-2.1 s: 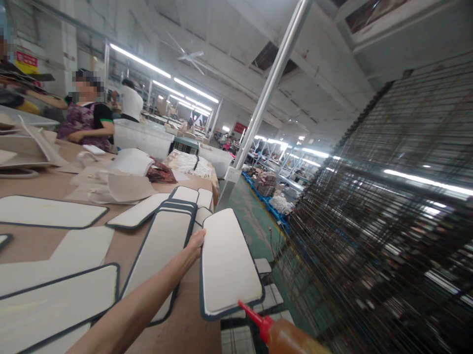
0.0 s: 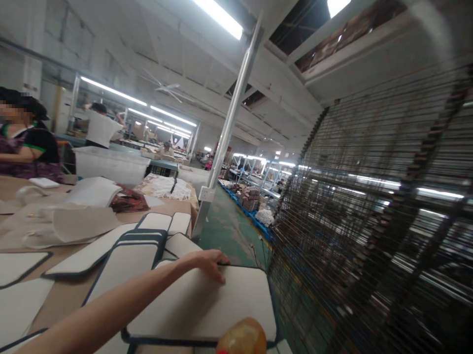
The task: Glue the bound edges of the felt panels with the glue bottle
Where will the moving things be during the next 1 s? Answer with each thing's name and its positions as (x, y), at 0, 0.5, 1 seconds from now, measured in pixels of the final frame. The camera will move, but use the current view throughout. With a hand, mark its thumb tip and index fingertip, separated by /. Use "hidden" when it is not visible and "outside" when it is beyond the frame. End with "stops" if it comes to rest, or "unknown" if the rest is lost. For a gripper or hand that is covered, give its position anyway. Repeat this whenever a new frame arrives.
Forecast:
white felt panel with dark bound edge: (207, 307) (174, 303) (166, 331)
left hand: (225, 285)/(230, 271) (195, 280)/(207, 276) (193, 295)/(205, 292)

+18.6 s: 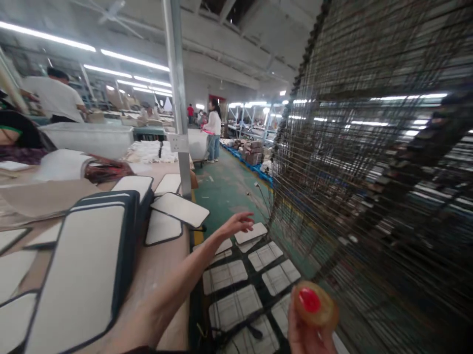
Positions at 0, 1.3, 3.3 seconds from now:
left hand: (254, 225)/(254, 215) (192, 349)/(209, 292) unknown

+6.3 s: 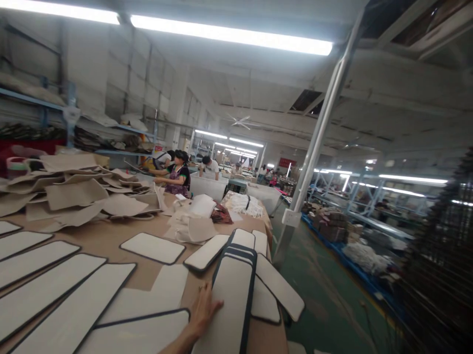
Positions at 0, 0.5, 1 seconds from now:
white felt panel with dark bound edge: (225, 307) (225, 316) outside

